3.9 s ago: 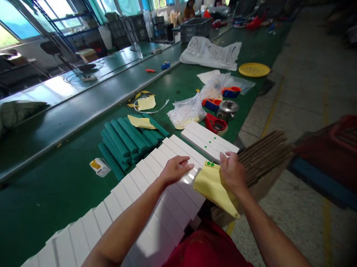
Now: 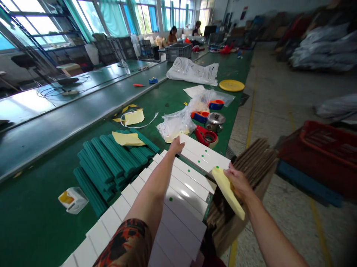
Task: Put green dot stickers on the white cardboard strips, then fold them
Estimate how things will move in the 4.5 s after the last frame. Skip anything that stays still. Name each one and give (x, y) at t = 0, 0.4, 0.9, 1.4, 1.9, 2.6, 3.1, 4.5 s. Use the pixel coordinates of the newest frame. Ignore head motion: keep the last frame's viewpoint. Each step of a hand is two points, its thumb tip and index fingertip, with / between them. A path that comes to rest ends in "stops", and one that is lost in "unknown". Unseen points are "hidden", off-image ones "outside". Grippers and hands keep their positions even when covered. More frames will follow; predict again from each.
yellow sticker backing sheet: (228, 191) (228, 198) (229, 199) (224, 208) (199, 230) (209, 247) (209, 244) (209, 233)
green dot sticker: (217, 168) (216, 172) (217, 174) (217, 179) (192, 197) hidden hidden (180, 176)
left hand: (184, 143)/(179, 137) (181, 146)/(175, 140) (190, 143)/(188, 140) (186, 159)/(185, 160) (194, 197)/(194, 190) (187, 208)/(192, 211) (186, 209)/(187, 215) (177, 175)/(178, 176)
right hand: (222, 171)/(222, 176) (221, 176)/(221, 180) (222, 177)/(223, 185) (226, 184)/(226, 190) (200, 202)/(201, 206) (196, 211)/(199, 222) (194, 210)/(199, 222) (200, 202)/(204, 212)

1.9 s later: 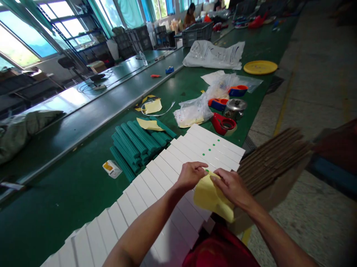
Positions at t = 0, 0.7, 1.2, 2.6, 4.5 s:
yellow sticker backing sheet: (212, 197) (220, 211) (220, 210) (220, 204) (167, 112)
green dot sticker: (207, 171) hidden hidden (196, 158) (194, 156)
left hand: (208, 173)/(209, 168) (202, 180)/(206, 183) (201, 181)/(201, 186) (193, 157)/(194, 158) (188, 146)/(189, 149)
right hand: (214, 177)/(215, 181) (210, 183)/(212, 192) (208, 182)/(212, 192) (214, 178)/(218, 187) (201, 99)/(202, 100)

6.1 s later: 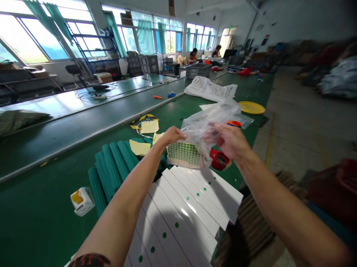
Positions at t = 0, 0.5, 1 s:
clear plastic bag of sticker sheets: (200, 137) (164, 135) (132, 132)
right hand: (213, 126)/(208, 124) (208, 153)/(203, 150) (201, 156)/(202, 158)

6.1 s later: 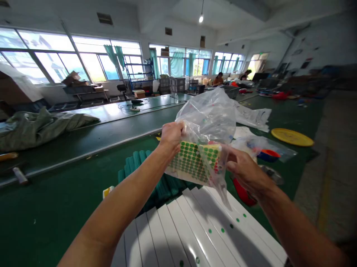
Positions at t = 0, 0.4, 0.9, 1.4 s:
clear plastic bag of sticker sheets: (203, 141) (237, 169) (268, 224) (254, 235)
full sheet of green dot stickers: (194, 162) (218, 185) (219, 189) (241, 211)
left hand: (186, 124)/(185, 129) (221, 141)/(218, 142) (264, 197)/(267, 194) outside
right hand: (225, 161)/(209, 147) (255, 176)/(242, 176) (232, 219)/(228, 217) outside

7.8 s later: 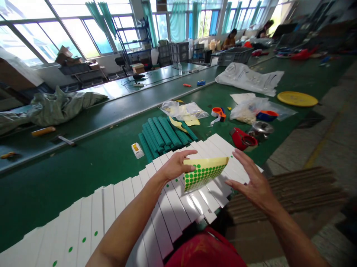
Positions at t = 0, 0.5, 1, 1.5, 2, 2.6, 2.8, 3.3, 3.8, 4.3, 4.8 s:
full sheet of green dot stickers: (204, 174) (211, 188) (207, 174) (212, 188) (210, 193) (208, 190) (209, 192) (205, 197) (207, 200) (218, 212) (218, 217)
left hand: (200, 169)/(198, 153) (207, 176)/(208, 159) (206, 175)/(204, 165) (203, 174)/(198, 172) (203, 173)/(199, 170) (204, 172)/(199, 176) (202, 172)/(201, 173) (198, 170)/(196, 173) (199, 170)/(196, 176) (202, 183)/(200, 173) (208, 180)/(206, 186)
right hand: (224, 178)/(229, 155) (213, 178)/(207, 167) (215, 171)/(213, 172) (209, 173)/(207, 175) (207, 172)/(205, 174) (206, 172)/(205, 175) (205, 173)/(204, 175) (202, 171)/(202, 177) (202, 172)/(202, 178) (210, 183)/(211, 190) (207, 185)/(210, 191)

